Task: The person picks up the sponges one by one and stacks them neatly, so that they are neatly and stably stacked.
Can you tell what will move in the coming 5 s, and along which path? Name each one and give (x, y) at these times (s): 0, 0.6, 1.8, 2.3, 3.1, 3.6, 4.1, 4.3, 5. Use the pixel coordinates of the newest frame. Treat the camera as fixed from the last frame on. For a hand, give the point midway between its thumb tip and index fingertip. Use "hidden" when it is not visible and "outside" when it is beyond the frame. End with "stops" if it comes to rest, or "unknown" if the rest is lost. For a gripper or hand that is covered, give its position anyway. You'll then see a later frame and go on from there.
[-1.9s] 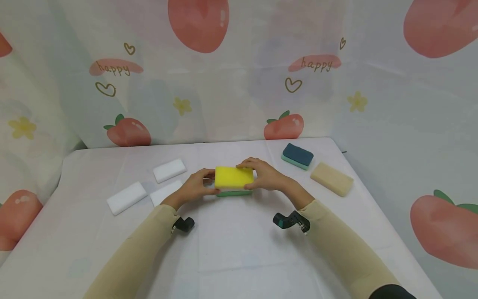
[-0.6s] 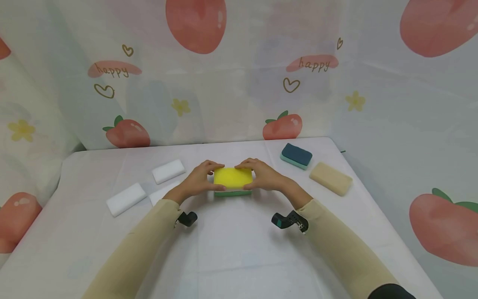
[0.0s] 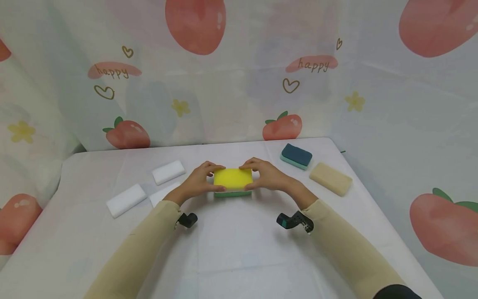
right hand: (250, 179) (268, 176) (338, 171) (343, 179) (342, 180) (342, 180) (342, 180) (343, 180) (345, 177)

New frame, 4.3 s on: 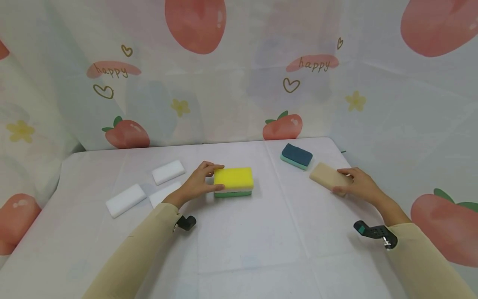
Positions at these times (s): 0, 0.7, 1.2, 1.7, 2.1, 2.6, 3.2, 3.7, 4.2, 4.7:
beige sponge: (330, 178) (332, 176) (333, 172) (329, 168) (325, 165) (315, 163) (304, 160) (295, 159) (288, 158) (282, 158)
right hand: (343, 180) (346, 177) (345, 172) (342, 169) (336, 168) (327, 165) (316, 163) (308, 161) (301, 161) (295, 159)

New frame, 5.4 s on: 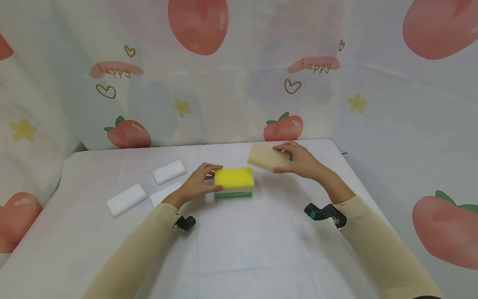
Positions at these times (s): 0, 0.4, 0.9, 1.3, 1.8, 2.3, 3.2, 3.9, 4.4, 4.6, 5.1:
beige sponge: (268, 158) (264, 157) (257, 158) (253, 159) (248, 160) (244, 163) (238, 168) (235, 171) stops
right hand: (282, 160) (278, 159) (271, 160) (267, 161) (262, 162) (257, 164) (251, 169) (248, 171) stops

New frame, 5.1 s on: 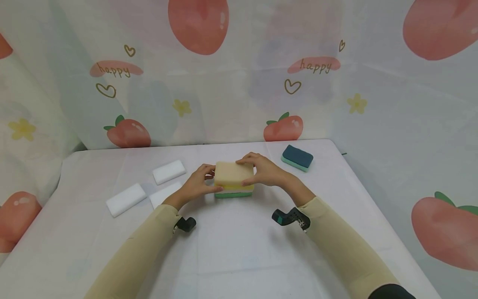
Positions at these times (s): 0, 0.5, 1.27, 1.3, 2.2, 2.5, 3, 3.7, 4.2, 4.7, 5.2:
left hand: (231, 178) (231, 177) (238, 171) stops
right hand: (247, 174) (247, 175) (247, 174) (247, 174) (255, 173) (259, 172) (269, 164) (303, 149) (308, 155) stops

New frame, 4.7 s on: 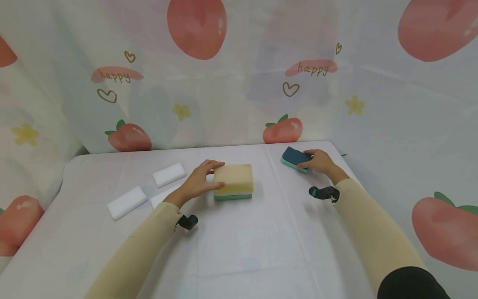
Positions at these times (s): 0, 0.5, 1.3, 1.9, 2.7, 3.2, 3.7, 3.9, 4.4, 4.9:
blue and green sponge: (297, 159) (296, 160) (296, 160) (296, 160) (295, 159) (291, 158) (288, 157) (285, 157) (278, 157) (271, 156)
right hand: (309, 159) (309, 159) (309, 159) (309, 159) (307, 158) (303, 158) (299, 158) (297, 157) (290, 156) (283, 155)

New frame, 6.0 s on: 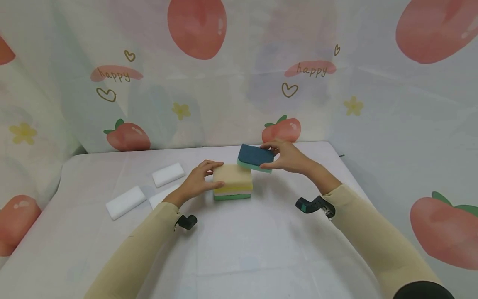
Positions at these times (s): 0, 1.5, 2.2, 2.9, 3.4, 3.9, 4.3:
blue and green sponge: (255, 158) (240, 165) (235, 167) stops
right hand: (269, 158) (253, 165) (248, 167) (247, 167) (247, 167) (251, 167) (253, 167)

